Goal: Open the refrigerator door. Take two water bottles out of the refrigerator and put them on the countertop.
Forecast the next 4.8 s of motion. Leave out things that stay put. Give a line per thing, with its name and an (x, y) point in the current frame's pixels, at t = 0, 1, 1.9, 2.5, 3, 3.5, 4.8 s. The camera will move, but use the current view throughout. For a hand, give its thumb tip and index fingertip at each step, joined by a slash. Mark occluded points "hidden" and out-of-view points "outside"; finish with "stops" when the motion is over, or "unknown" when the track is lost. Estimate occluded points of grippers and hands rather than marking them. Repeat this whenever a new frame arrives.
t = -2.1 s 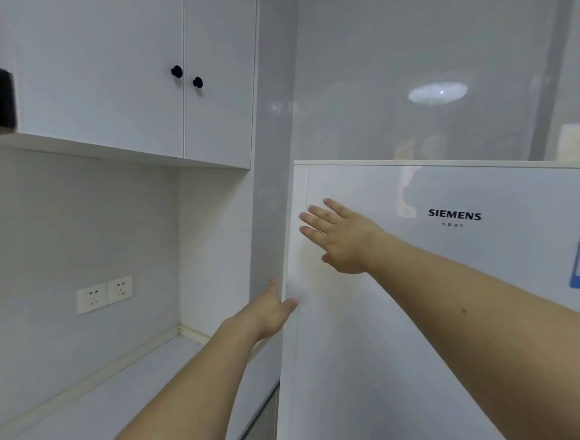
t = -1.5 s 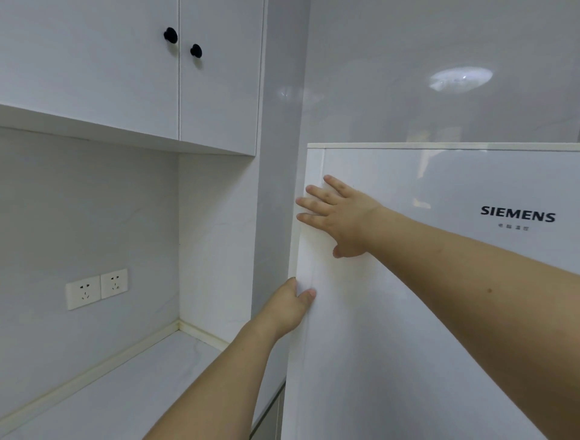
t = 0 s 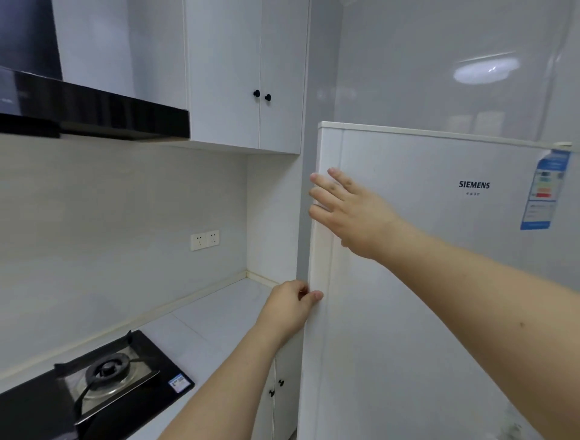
white refrigerator door: (435, 290) (527, 376) (545, 384) outside stops
left hand: (319, 290)/(310, 304) outside outside (303, 285)/(296, 271) (342, 251)/(339, 241) (387, 221)/(387, 208) (413, 211)/(407, 197)
right hand: (341, 224)/(316, 202) outside unknown

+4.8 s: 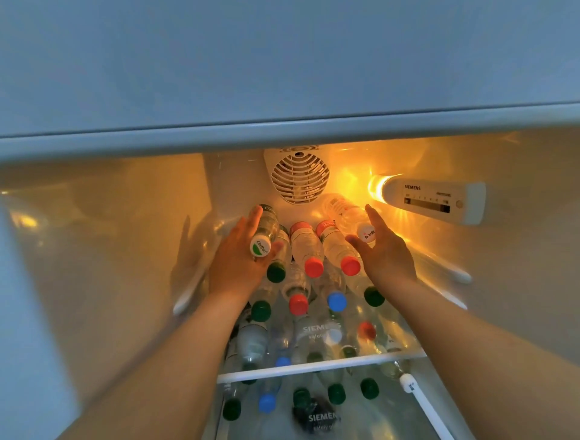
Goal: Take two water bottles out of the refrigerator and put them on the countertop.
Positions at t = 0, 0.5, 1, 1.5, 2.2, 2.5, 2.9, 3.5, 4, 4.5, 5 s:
white-capped bottle with green label: (265, 230) (243, 239) hidden hidden hidden hidden hidden hidden hidden hidden hidden
white-capped bottle with white label and black characters: (349, 219) (374, 209) outside hidden hidden hidden hidden hidden hidden hidden hidden
left hand: (282, 238)/(256, 204) (270, 221)/(251, 202) outside unknown
right hand: (346, 232)/(370, 202) (370, 176)/(385, 157) (317, 356)/(323, 325) unknown

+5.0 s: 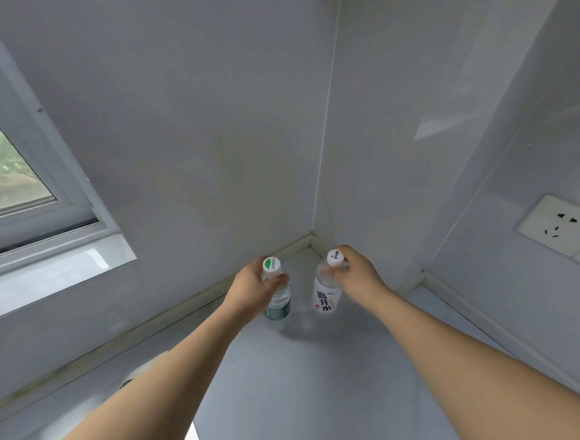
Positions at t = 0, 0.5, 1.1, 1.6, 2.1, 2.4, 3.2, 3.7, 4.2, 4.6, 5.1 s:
white-capped bottle with green label: (276, 296) (283, 253) (291, 230) (294, 231) (313, 259) (313, 259) hidden hidden hidden hidden hidden
white-capped bottle with white label and black characters: (328, 286) (314, 246) (311, 226) (313, 224) (329, 231) (329, 231) hidden hidden hidden hidden hidden
left hand: (286, 275)/(280, 268) (290, 241)/(285, 236) (300, 219)/(295, 216) (302, 221)/(295, 216) (327, 213)/(315, 196) (447, 262)/(427, 225) unknown
right hand: (323, 265)/(327, 255) (311, 231)/(312, 224) (307, 212)/(309, 203) (313, 210)/(318, 203) (383, 230)/(387, 218) (540, 301)/(536, 268) unknown

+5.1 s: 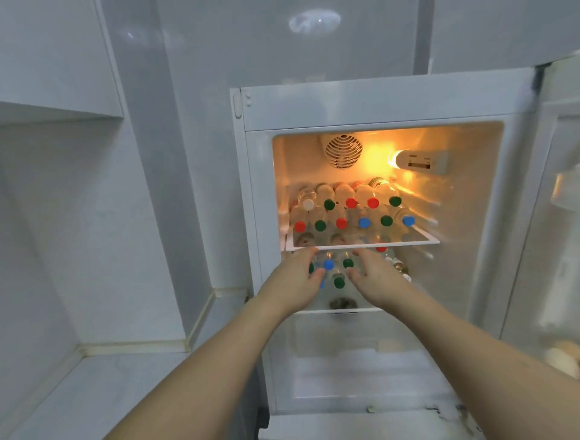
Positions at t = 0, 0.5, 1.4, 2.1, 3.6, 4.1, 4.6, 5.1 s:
white-capped bottle with blue label: (307, 200) (307, 200) (309, 196) (316, 188) outside hidden hidden hidden
green-capped bottle with green and white label: (326, 198) (326, 198) (329, 190) (342, 187) (108, 379) hidden hidden hidden
left hand: (323, 265)/(320, 246) (318, 211)/(319, 195) (313, 203)/(303, 181) (322, 178)/(316, 171) outside unknown
right hand: (347, 266)/(350, 249) (345, 210)/(346, 192) (328, 198)/(326, 178) (336, 161)/(339, 153) (71, 338)/(73, 333) unknown

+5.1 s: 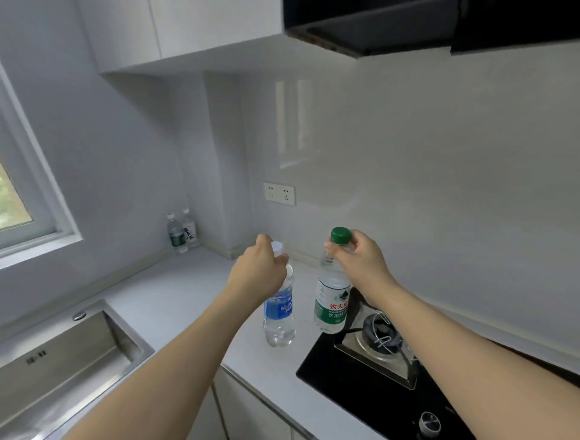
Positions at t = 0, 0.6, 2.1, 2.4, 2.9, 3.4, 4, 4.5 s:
white-capped bottle with blue label: (279, 299) (216, 246) (136, 224) (140, 226) (141, 228) (144, 223) (148, 215) hidden
green-capped bottle with green and white label: (333, 285) (257, 247) (163, 228) (160, 230) (159, 232) (160, 232) (160, 232) hidden
left hand: (280, 252)/(269, 250) (216, 225)/(205, 225) (140, 222)/(135, 222) (144, 225)/(139, 225) (146, 227)/(142, 226) (155, 208)/(154, 201) (234, 201)/(237, 193) (329, 220)/(336, 208)
right hand: (324, 241)/(328, 237) (246, 227)/(249, 221) (159, 222)/(160, 219) (157, 226)/(158, 222) (155, 228)/(156, 223) (173, 212)/(177, 206) (248, 211)/(257, 203) (348, 239)/(365, 230)

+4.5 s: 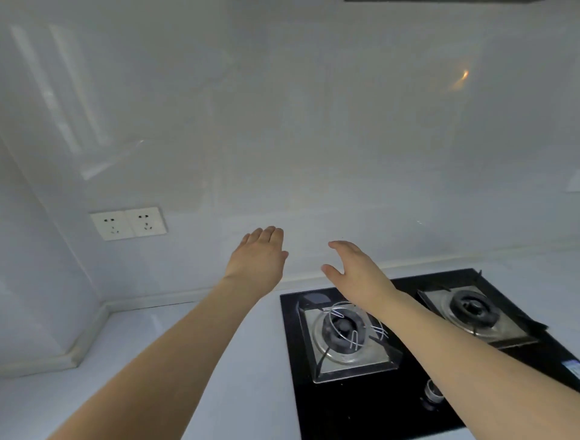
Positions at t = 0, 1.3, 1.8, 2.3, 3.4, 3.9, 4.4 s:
left hand: (287, 246)/(282, 224) outside outside unknown
right hand: (326, 262)/(332, 239) outside outside unknown

